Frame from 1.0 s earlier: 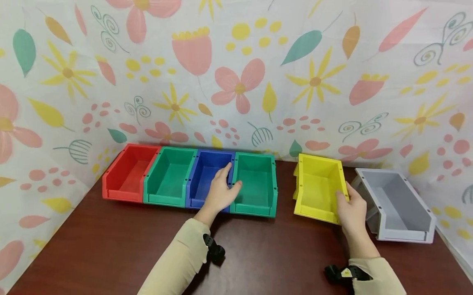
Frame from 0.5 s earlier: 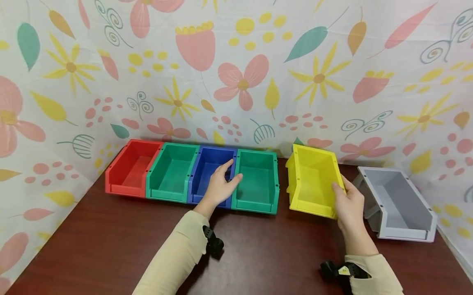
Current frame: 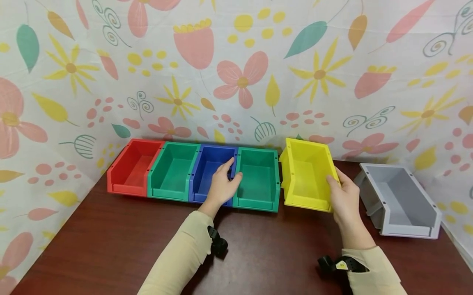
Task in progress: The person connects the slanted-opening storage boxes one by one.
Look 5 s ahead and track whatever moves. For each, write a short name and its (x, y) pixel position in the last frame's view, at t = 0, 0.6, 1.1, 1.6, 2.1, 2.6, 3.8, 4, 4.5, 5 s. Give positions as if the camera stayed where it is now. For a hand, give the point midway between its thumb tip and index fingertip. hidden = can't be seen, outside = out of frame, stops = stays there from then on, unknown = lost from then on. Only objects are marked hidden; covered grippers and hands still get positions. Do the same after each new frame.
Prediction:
right hand: (340, 169) (338, 167) (336, 166) (335, 164) (335, 165) (335, 155) (291, 162) unknown

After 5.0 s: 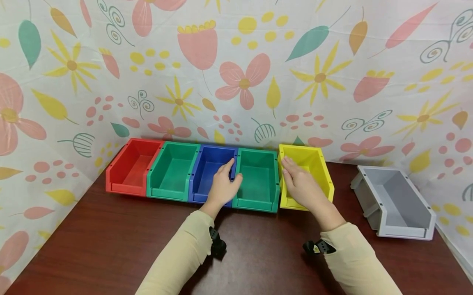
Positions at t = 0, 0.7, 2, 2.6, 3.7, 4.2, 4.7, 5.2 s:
yellow storage box: (307, 176) (305, 179) (304, 182) (302, 182) (284, 183) stops
gray storage box: (394, 202) (394, 202) (394, 202) (394, 202) (394, 202) (392, 203) (372, 196) (346, 183)
left hand: (245, 165) (246, 167) (245, 166) (245, 167) (230, 166) (267, 171) (274, 171) unknown
right hand: (289, 165) (288, 169) (286, 153) (285, 155) (381, 176) (424, 197) (401, 196) (373, 181)

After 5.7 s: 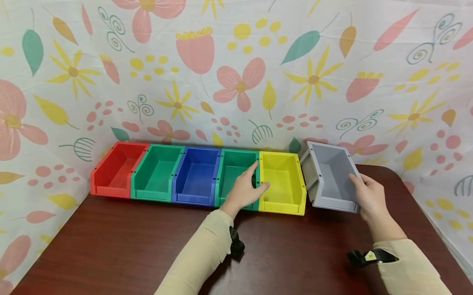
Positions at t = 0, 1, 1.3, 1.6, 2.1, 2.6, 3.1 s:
gray storage box: (332, 177) (330, 177) (329, 178) (332, 177) (332, 178) (329, 181) (326, 186)
right hand: (355, 173) (354, 173) (353, 161) (319, 155) (314, 155) (310, 161) (308, 165)

